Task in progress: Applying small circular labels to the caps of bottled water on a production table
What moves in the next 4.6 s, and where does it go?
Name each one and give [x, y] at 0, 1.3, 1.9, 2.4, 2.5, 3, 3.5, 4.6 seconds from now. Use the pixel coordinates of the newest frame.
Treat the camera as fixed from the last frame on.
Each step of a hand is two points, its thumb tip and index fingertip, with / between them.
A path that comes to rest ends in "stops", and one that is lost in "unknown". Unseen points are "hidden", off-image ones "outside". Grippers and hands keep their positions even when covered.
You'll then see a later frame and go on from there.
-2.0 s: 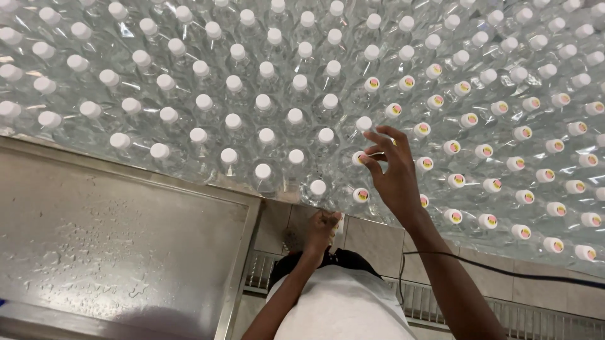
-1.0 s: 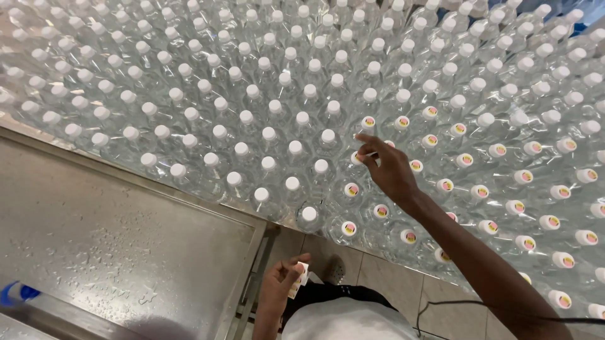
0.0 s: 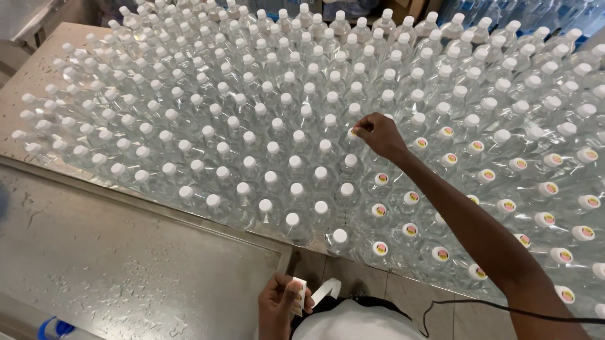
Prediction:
white label backing strip: [299, 296] [366, 260] [376, 266] [381, 261] [380, 262] [384, 265] [378, 273] [355, 272]
left hand: [298, 280]/[297, 291] [367, 261]/[370, 244] [377, 261]/[368, 268] [382, 265]/[379, 250] [382, 264]/[377, 256] [385, 267]/[375, 247] [381, 263]/[370, 268] [358, 269]/[342, 274]
right hand: [354, 130]/[357, 132] [374, 261]/[371, 252] [387, 259]/[385, 256] [389, 262]/[396, 243] [391, 262]/[396, 245] [392, 267]/[402, 229] [398, 263]/[403, 236] [366, 208]/[373, 184]

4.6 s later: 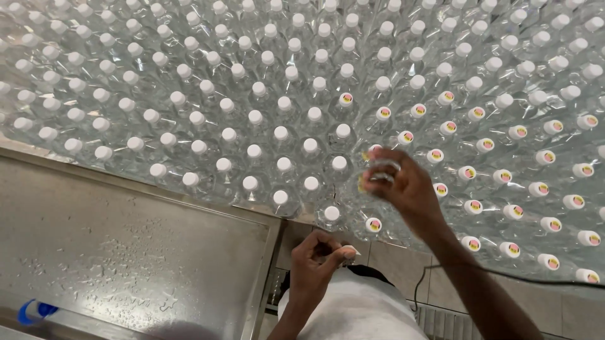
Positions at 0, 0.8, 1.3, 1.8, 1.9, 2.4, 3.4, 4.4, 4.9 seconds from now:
white label backing strip: [351, 251] [327, 258] [324, 258] [325, 258] [325, 258] [323, 260] [314, 259] [303, 265] [464, 296]
round pink and yellow label: [362, 184] [342, 129] [345, 129] [345, 129] [345, 129] [345, 129] [345, 129] [345, 129] hidden
left hand: [354, 249]/[337, 253] [326, 257]/[315, 263] [323, 255]/[313, 261] [325, 255]/[313, 262] [324, 256]/[313, 263] [321, 258]/[310, 264] [314, 257]/[302, 263] [305, 257]/[302, 258] unknown
right hand: [364, 185]/[371, 157] [343, 124]/[341, 109] [343, 156]/[347, 139] [341, 159]/[337, 146] [341, 158]/[336, 147] [343, 162]/[347, 147] [328, 199]/[329, 183] [308, 176]/[309, 178] unknown

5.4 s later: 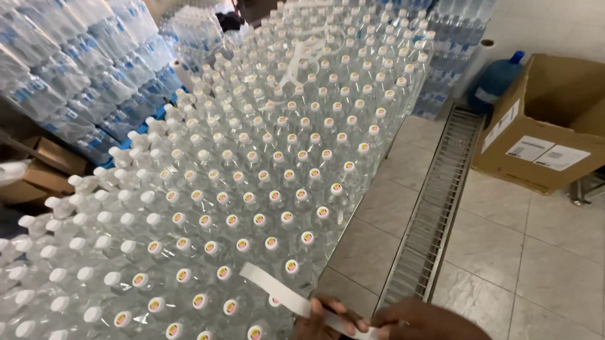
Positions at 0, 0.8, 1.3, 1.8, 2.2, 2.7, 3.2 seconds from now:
white label backing strip: [298, 302] [322, 152] [385, 162] [395, 78] [408, 54] [379, 79] [367, 86]
thin white backing strip: [281, 97] [289, 75] [350, 130] [396, 37] hidden hidden hidden
wide white backing strip: [293, 68] [293, 68] [293, 68] [298, 41] hidden hidden hidden
left hand: [314, 304]/[342, 309] [329, 151]/[353, 139] [380, 146]/[385, 151] [403, 75]/[416, 68] [384, 60]/[404, 60] [373, 83]/[387, 66] [366, 90]/[380, 79]
right hand: [377, 315]/[369, 320] [291, 70]/[292, 72] [389, 25]/[384, 33] [324, 32]/[317, 28] [377, 17]/[372, 17] [328, 31]/[331, 32] [372, 31]/[370, 37]

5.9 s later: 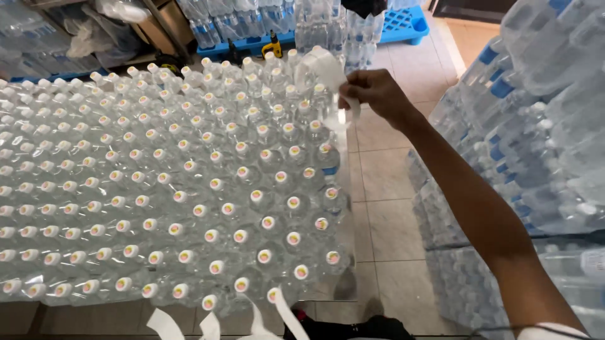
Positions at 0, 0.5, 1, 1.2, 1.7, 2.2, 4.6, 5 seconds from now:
white label backing strip: hidden [427, 246] [425, 184] [434, 144] [400, 70] outside outside outside
flat white backing strip: [329, 76] [481, 219] [570, 120] [513, 52] hidden hidden hidden hidden
right hand: [340, 87]/[342, 92] [485, 244]/[486, 255] [575, 138]/[568, 125] [485, 130]/[464, 118] [430, 78]/[411, 54] outside outside outside

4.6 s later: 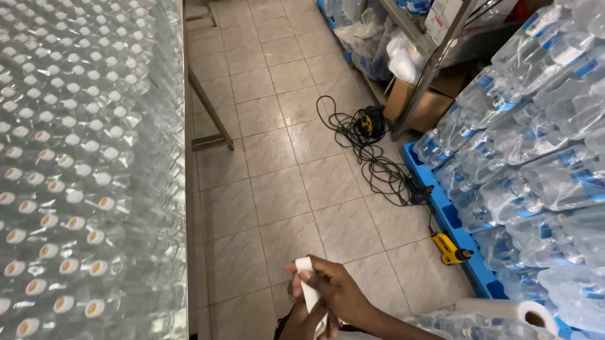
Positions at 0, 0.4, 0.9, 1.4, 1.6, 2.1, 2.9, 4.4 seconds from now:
white label backing strip: [311, 293] [307, 174] [281, 71] [290, 27] outside outside outside [439, 39]
left hand: [323, 291]/[332, 290] [297, 198]/[307, 218] [249, 86]/[260, 98] [275, 8]/[272, 17] outside outside outside outside/[378, 6]
right hand: [301, 270]/[285, 269] [318, 144]/[312, 141] [302, 39]/[297, 57] [322, 9]/[319, 12] outside/[300, 5] outside outside [434, 38]/[428, 43]

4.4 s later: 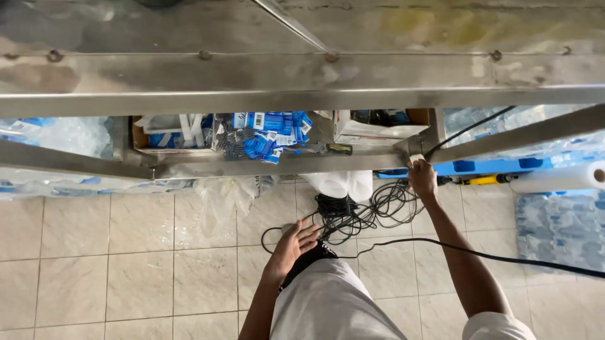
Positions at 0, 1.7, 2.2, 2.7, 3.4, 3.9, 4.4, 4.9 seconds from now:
strip of round colorful labels: [192, 129] [197, 89] [192, 88] [185, 84] outside outside outside outside
left hand: [300, 221]/[309, 219] [281, 339]/[281, 321] unknown
right hand: [412, 164]/[408, 171] [212, 71]/[212, 63] [197, 69]/[194, 43] [190, 51]/[197, 41] outside outside outside outside

